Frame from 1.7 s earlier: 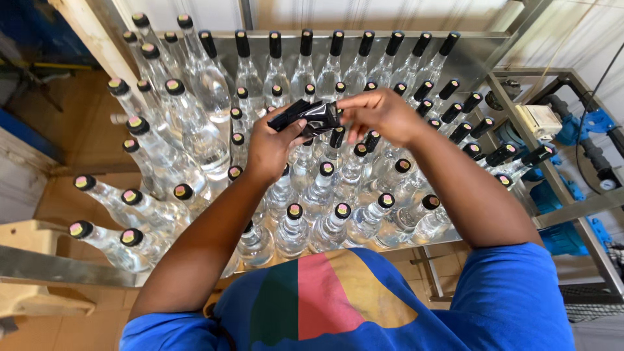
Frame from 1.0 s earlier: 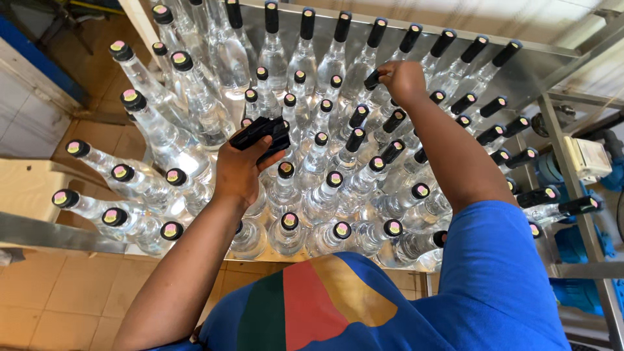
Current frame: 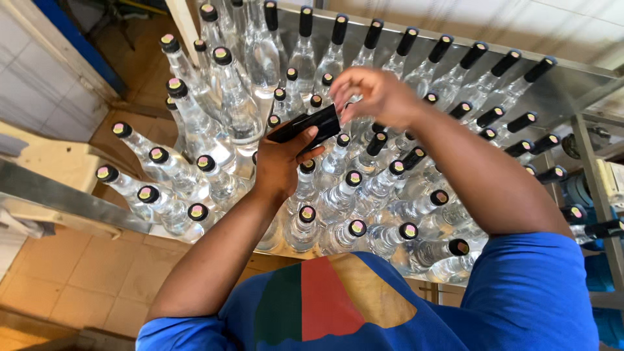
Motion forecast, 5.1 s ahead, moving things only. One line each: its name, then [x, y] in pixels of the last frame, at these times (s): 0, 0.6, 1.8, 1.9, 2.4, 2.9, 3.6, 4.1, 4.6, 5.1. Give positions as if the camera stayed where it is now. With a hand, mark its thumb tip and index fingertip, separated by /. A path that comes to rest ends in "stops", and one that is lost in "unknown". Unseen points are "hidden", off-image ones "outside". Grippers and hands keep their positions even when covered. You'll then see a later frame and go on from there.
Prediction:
stack of black shrink sleeves: [306, 127] [317, 128] [300, 138] [297, 143] [297, 147] [299, 148] [397, 156] [395, 187] [399, 192] [425, 193]
black shrink sleeve: hidden [342, 122] [413, 90] [412, 89] [397, 83] [394, 87] [504, 133] [400, 95] stops
left hand: [314, 130]/[308, 124] [329, 131]/[324, 120] [309, 142]/[302, 132] [307, 144]/[300, 135] [304, 149]/[300, 138] [308, 151]/[302, 139] [405, 163]/[404, 146] [401, 195]/[396, 178] [406, 194]/[397, 184] [438, 192]/[418, 206]
right hand: [349, 102]/[337, 93] [348, 119]/[357, 112] [426, 90]/[416, 85] [422, 91]/[420, 85] [402, 70]/[406, 67] [385, 96]/[393, 73] [493, 134]/[508, 126] outside [520, 273]/[550, 276] [533, 247]/[533, 226]

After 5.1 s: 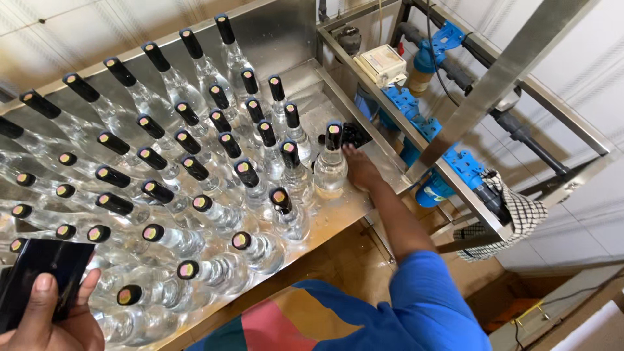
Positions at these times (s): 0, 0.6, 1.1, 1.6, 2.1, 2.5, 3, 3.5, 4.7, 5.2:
stack of black shrink sleeves: [44, 280] [83, 257] [155, 266] outside outside outside outside outside outside outside
black shrink sleeve: hidden hidden hidden outside outside [83, 142] [55, 145] [68, 144] [29, 171] [29, 171]
left hand: [42, 274]/[80, 282] [87, 253]/[75, 254] [169, 267]/[160, 253] outside outside outside outside outside outside outside
right hand: [349, 169]/[340, 151] [348, 177]/[350, 159] [191, 273]/[184, 229] outside outside [92, 134]/[88, 131] [46, 134]/[47, 129] [79, 158]/[66, 138] outside outside

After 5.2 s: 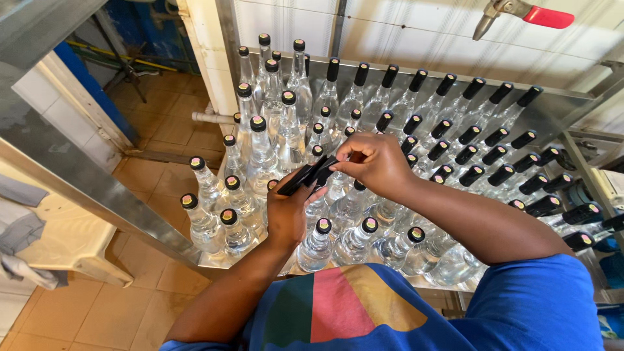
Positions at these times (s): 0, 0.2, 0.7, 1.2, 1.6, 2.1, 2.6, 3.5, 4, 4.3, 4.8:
stack of black shrink sleeves: [304, 176] [305, 175] [293, 177] [285, 183] [284, 184] [280, 185] [295, 183] [277, 177] [283, 182] [283, 184] [279, 185]
black shrink sleeve: [325, 169] [326, 169] [371, 106] [358, 106] [355, 113] [354, 118] stops
black shrink sleeve: hidden hidden hidden hidden hidden hidden [317, 177] [343, 108] [329, 106] [326, 106] [324, 116]
left hand: [315, 178]/[311, 167] [316, 177]/[312, 165] [299, 177]/[295, 170] [291, 184]/[288, 178] [293, 184]/[289, 177] [290, 185]/[287, 182] [309, 183]/[303, 175] [286, 177]/[281, 167] [293, 181]/[290, 170] stops
right hand: [333, 164]/[339, 157] [338, 169]/[339, 162] [379, 107]/[375, 103] [358, 101]/[358, 94] [352, 119]/[350, 107] [341, 78]/[344, 88] [317, 170]/[321, 170] [357, 107]/[350, 99] [334, 103]/[331, 99] [323, 114]/[320, 99] [323, 125]/[323, 109]

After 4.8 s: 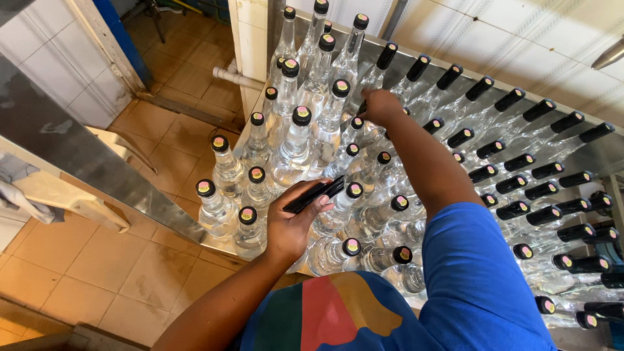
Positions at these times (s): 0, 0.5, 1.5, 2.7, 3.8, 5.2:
stack of black shrink sleeves: [314, 196] [337, 208] [384, 237] [356, 214] [347, 214] [366, 211]
black shrink sleeve: hidden hidden [409, 250] [413, 138] [418, 148] [418, 148]
left hand: [326, 195]/[327, 182] [352, 211]/[347, 201] [397, 250]/[399, 232] [365, 217]/[362, 206] [357, 216]/[352, 208] [377, 216]/[372, 201]
right hand: [360, 118]/[363, 99] [370, 207]/[371, 178] [436, 267]/[432, 252] [413, 150]/[413, 135] [414, 147]/[418, 135] [463, 174]/[461, 169]

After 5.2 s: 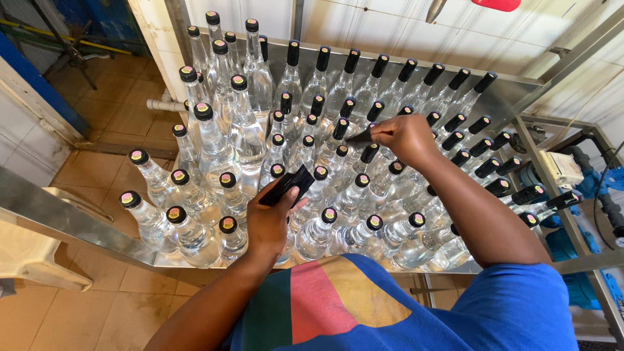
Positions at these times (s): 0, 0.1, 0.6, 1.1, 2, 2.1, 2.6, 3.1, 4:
stack of black shrink sleeves: [288, 186] [287, 186] [280, 190] [282, 194] [293, 208] [297, 213] [236, 214] [216, 193] [205, 181]
black shrink sleeve: [359, 138] [358, 145] [345, 145] [338, 150] [339, 155] stops
black shrink sleeve: hidden hidden hidden hidden hidden [323, 218] [258, 216] [321, 136] [312, 133]
left hand: [297, 188]/[292, 176] [296, 188]/[291, 177] [289, 189]/[284, 179] [291, 192]/[285, 182] [312, 207]/[305, 198] [318, 213]/[311, 200] [253, 220]/[255, 203] [224, 198]/[224, 188] [215, 181]/[214, 172]
right hand: [370, 137]/[367, 133] [365, 142]/[363, 137] [355, 142]/[351, 138] [341, 157]/[333, 148] [315, 210]/[317, 194] [320, 210]/[323, 206] [272, 222]/[277, 216] [332, 139]/[330, 130] [327, 128]/[326, 122]

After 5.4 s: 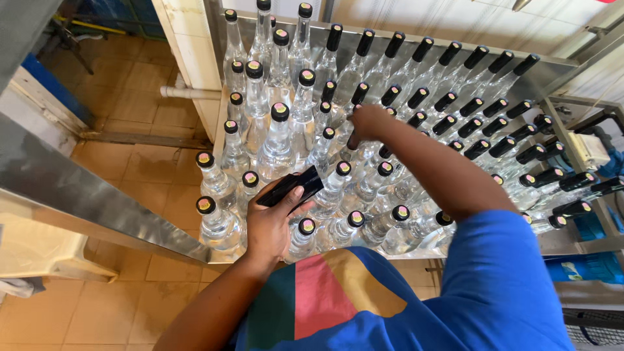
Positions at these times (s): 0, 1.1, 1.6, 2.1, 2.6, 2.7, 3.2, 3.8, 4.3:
stack of black shrink sleeves: [291, 188] [308, 185] [285, 179] [279, 181] [282, 183] [283, 182] [286, 184] [287, 184] [320, 185]
black shrink sleeve: hidden [334, 178] [346, 123] [328, 126] [323, 130] [322, 126] [316, 136] [325, 139] [325, 139]
left hand: [302, 186]/[297, 178] [318, 188]/[318, 173] [292, 178]/[286, 168] [287, 181]/[280, 170] [291, 182]/[285, 171] [291, 182]/[285, 171] [293, 184]/[287, 172] [295, 184]/[290, 177] [334, 184]/[331, 176]
right hand: [351, 139]/[347, 124] [341, 180]/[345, 171] [354, 123]/[350, 117] [332, 122]/[330, 116] [324, 139]/[320, 131] [320, 139]/[320, 128] [320, 145]/[318, 132] [326, 124]/[333, 119] [354, 169]/[357, 158]

